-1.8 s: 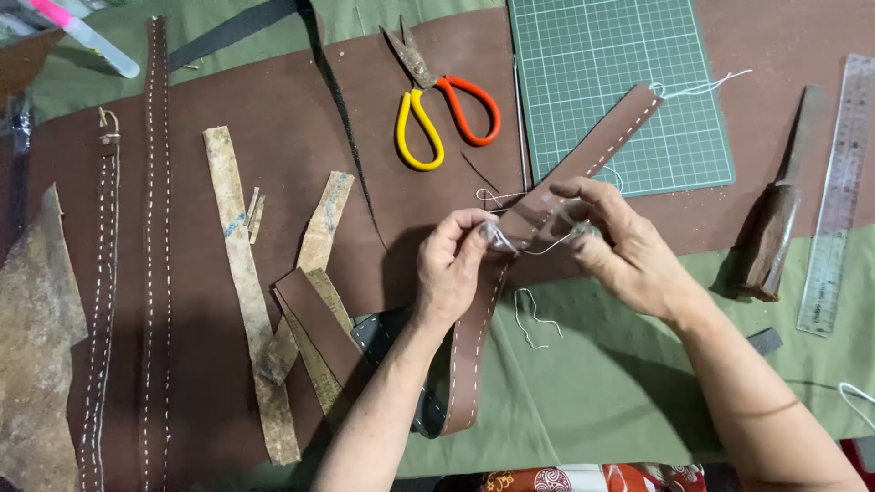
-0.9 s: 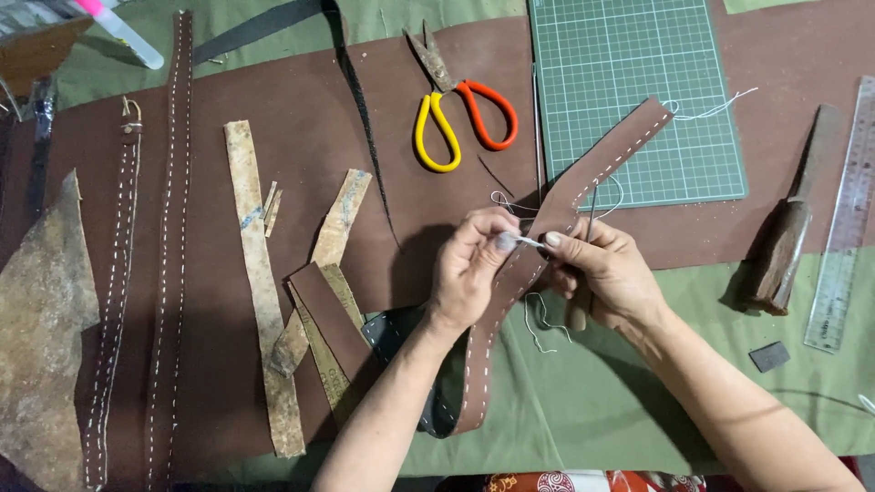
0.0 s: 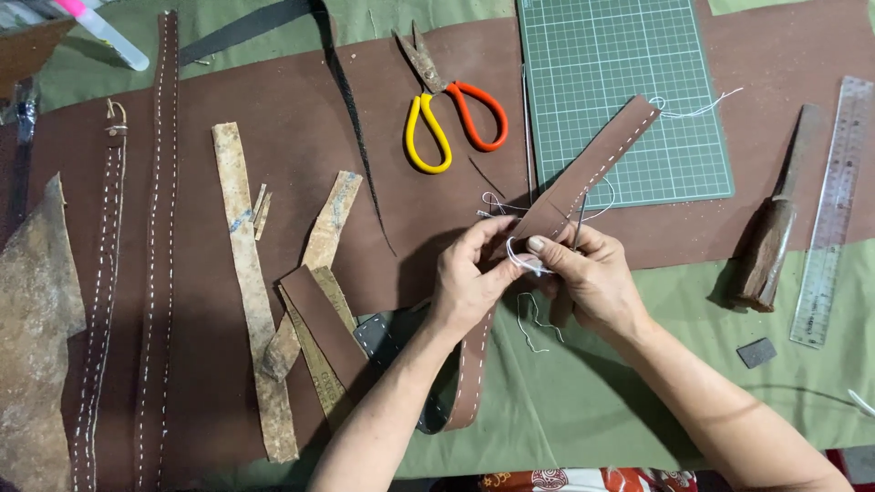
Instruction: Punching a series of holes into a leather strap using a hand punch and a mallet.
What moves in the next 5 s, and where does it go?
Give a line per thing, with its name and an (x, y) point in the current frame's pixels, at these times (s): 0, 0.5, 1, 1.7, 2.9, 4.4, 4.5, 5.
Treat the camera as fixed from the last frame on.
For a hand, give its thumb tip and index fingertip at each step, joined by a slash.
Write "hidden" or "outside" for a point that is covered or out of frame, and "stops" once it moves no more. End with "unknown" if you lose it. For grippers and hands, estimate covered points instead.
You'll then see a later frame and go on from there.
brown leather strap with partial white stitching: (477, 328) (473, 320) (467, 348) (471, 331) (469, 341) (491, 346) (492, 347) (478, 377)
awl punch with light wooden handle: (563, 295) (565, 294) (561, 296) (562, 223) hidden hidden hidden hidden
long white stitching thread: (522, 260) (481, 226) (496, 208) (496, 208) (496, 208) (500, 258) (502, 259) (509, 266)
left hand: (539, 262)/(520, 219) (369, 202)/(379, 192) (526, 253)/(517, 217) (491, 236)/(495, 228) (501, 244)/(501, 233) (517, 255)/(518, 232) (518, 257)/(522, 233) (511, 260)/(505, 217)
right hand: (530, 238)/(540, 247) (534, 240)/(542, 254) (535, 244)/(541, 253) (559, 245)/(542, 222) (536, 266)/(530, 276) (529, 270)/(517, 255) (533, 271)/(524, 255) (533, 271)/(523, 265)

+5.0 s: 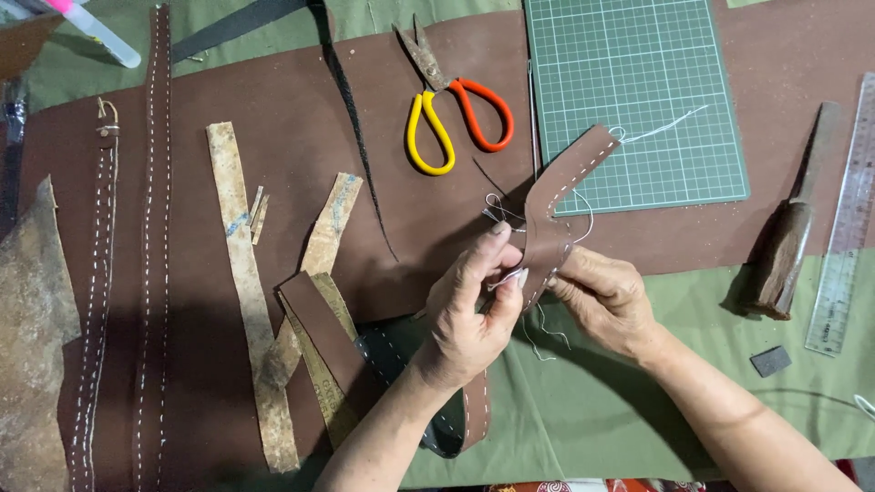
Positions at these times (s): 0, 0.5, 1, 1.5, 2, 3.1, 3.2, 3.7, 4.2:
brown leather strap with partial white stitching: (477, 390) (498, 351) (487, 339) (507, 351) (525, 327) (525, 350) (522, 353) (539, 350) (536, 362)
awl punch with light wooden handle: hidden hidden (551, 262) hidden hidden (711, 312) (705, 314) (668, 321) (668, 334)
long white stitching thread: (509, 279) (504, 256) (613, 230) stops
left hand: (511, 269)/(504, 225) (504, 261)/(490, 215) (502, 261)/(508, 247) (519, 269)/(555, 286) (549, 352)/(543, 271) (344, 372)/(339, 347) (403, 356)/(409, 341) (564, 279)/(549, 262) (484, 234)/(470, 235)
right hand: (533, 278)/(523, 271) (578, 236)/(592, 176) (554, 274)/(537, 242) (638, 204)/(672, 248) (694, 187)/(733, 214) (695, 323)/(680, 301) (691, 323)/(685, 295) (662, 331)/(667, 302) (661, 337)/(663, 308)

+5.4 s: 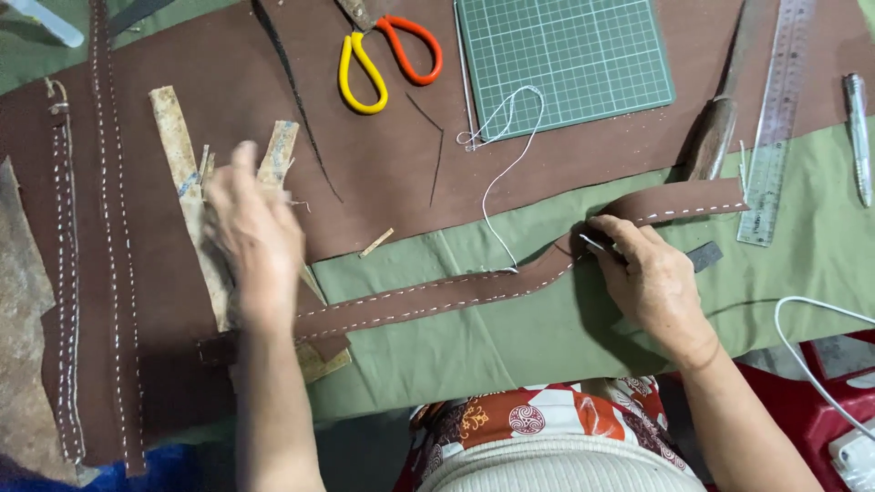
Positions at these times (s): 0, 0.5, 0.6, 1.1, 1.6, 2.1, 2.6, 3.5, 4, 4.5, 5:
brown leather strap with partial white stitching: (479, 288) (509, 272) (503, 265) (474, 287) (466, 282) (460, 289) stops
awl punch with light wooden handle: (596, 245) (607, 242) (605, 240) (603, 239) (592, 239) (580, 236) (610, 188) (728, 213) (623, 236) (627, 264) (616, 300)
long white stitching thread: (533, 133) (533, 133) (533, 133) (530, 135) (518, 149) stops
left hand: (273, 197)/(244, 145) (508, 272)/(508, 259) (496, 269)/(493, 255) (473, 225)/(491, 222) (437, 225)/(446, 226) (525, 273)/(532, 266) (514, 278)/(492, 260) (511, 277)/(491, 257) (510, 283)/(484, 257) (508, 279)/(486, 233) (512, 281)/(486, 257)
right hand: (596, 251)/(591, 220) (597, 242)/(588, 220) (601, 240)/(583, 220) (612, 243)/(588, 227) (599, 241)/(575, 229) (585, 240)/(567, 221) (622, 198)/(605, 167) (704, 212)/(719, 179) (607, 248)/(614, 216) (616, 276)/(641, 227) (653, 303)/(603, 265)

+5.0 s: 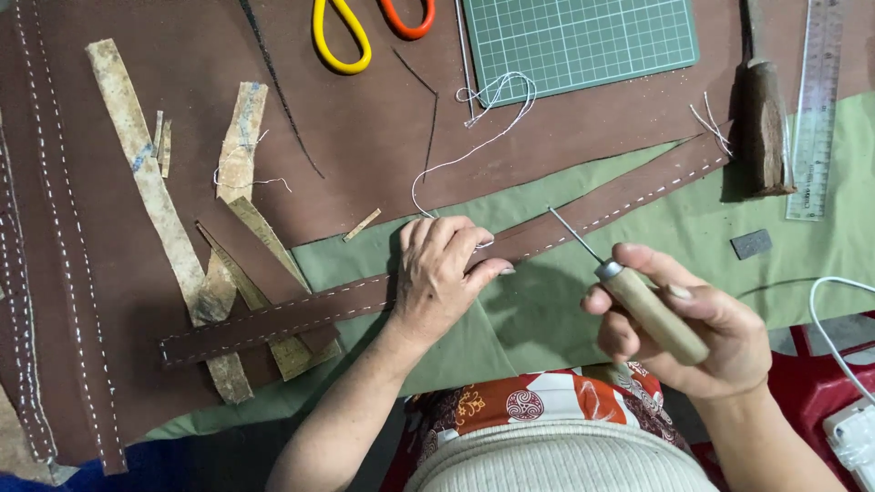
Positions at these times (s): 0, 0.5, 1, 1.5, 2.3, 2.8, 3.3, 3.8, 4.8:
awl punch with light wooden handle: (636, 295) (647, 295) (607, 269) (606, 236) (601, 240) (599, 241) (581, 242) (589, 214) (592, 208)
right hand: (677, 299)/(623, 256) (633, 334)/(628, 266) (569, 272)/(569, 242) (568, 231)/(570, 214) (545, 240)/(552, 220) (547, 240)/(554, 220) (522, 247)/(533, 221) (535, 228)/(540, 215) (536, 216)/(541, 209)

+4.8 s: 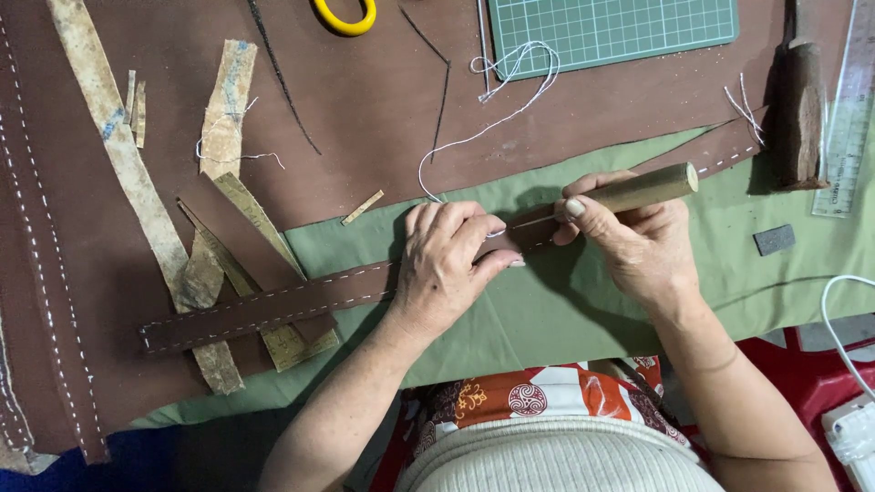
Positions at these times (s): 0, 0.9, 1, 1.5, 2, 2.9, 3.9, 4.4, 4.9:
awl punch with light wooden handle: (618, 195) (551, 226) (551, 224) (517, 215) (531, 226) (529, 222) (520, 217) (567, 215) (610, 212)
chisel with thick dark wooden handle (mallet): (803, 82) (803, 82) (803, 82) (803, 82) outside (862, 112) (810, 86) (801, 152) (801, 152)
left hand: (518, 258)/(499, 226) (517, 225)/(537, 206) (517, 227)/(533, 207) (542, 232)/(514, 217) (547, 242)/(528, 213) (544, 241)/(521, 214) (542, 242)/(509, 214) (533, 243)/(499, 214) (514, 251)/(498, 219)
right hand: (556, 202)/(561, 195) (508, 250)/(533, 238) (507, 248)/(532, 236) (816, 85)/outside outside outside (786, 112)/(852, 34) (599, 263)/(504, 228) (653, 204)/(677, 209)

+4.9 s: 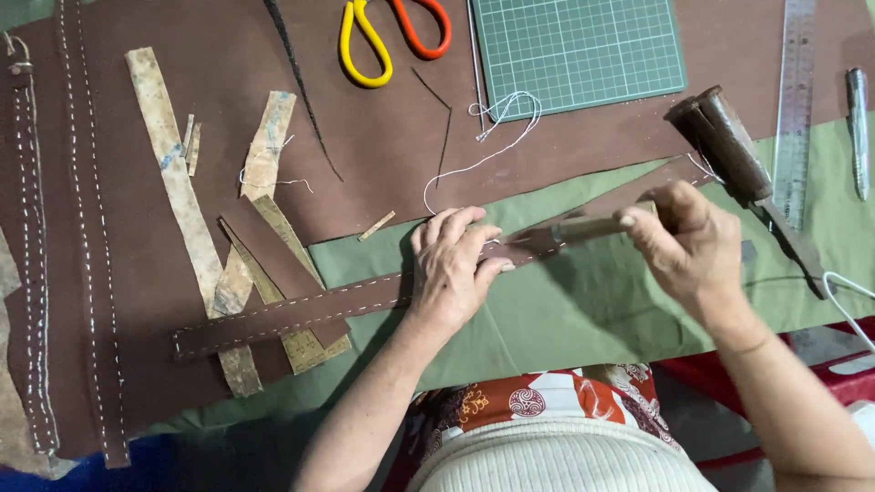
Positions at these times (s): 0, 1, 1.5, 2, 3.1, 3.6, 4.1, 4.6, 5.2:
brown leather strap with partial white stitching: (451, 272) (464, 198) (478, 201) (464, 202) (457, 191) (450, 186) (463, 177) (458, 186) (463, 179)
awl punch with light wooden handle: (591, 225) (606, 196) (657, 178) (651, 188) (655, 167) (649, 159) (662, 159) (743, 62) (680, 163)
long white stitching thread: (524, 133) (524, 133) (537, 101) (542, 113) (348, 113) (330, 163) (291, 154) stops
left hand: (510, 264)/(495, 236) (490, 194)/(476, 196) (513, 139)/(513, 97) (457, 94)/(455, 100) (280, 76)/(274, 81) (291, 103)/(253, 60) (482, 188)/(472, 164) (476, 184)/(475, 161) (464, 182)/(474, 159)
right hand: (625, 216)/(646, 221) (639, 190)/(625, 195) (644, 183)/(642, 145) (644, 193)/(638, 176) (651, 176)/(645, 165) (648, 169)/(637, 157) (633, 179)/(636, 160) (693, 92)/(747, 78) (686, 149)/(668, 135)

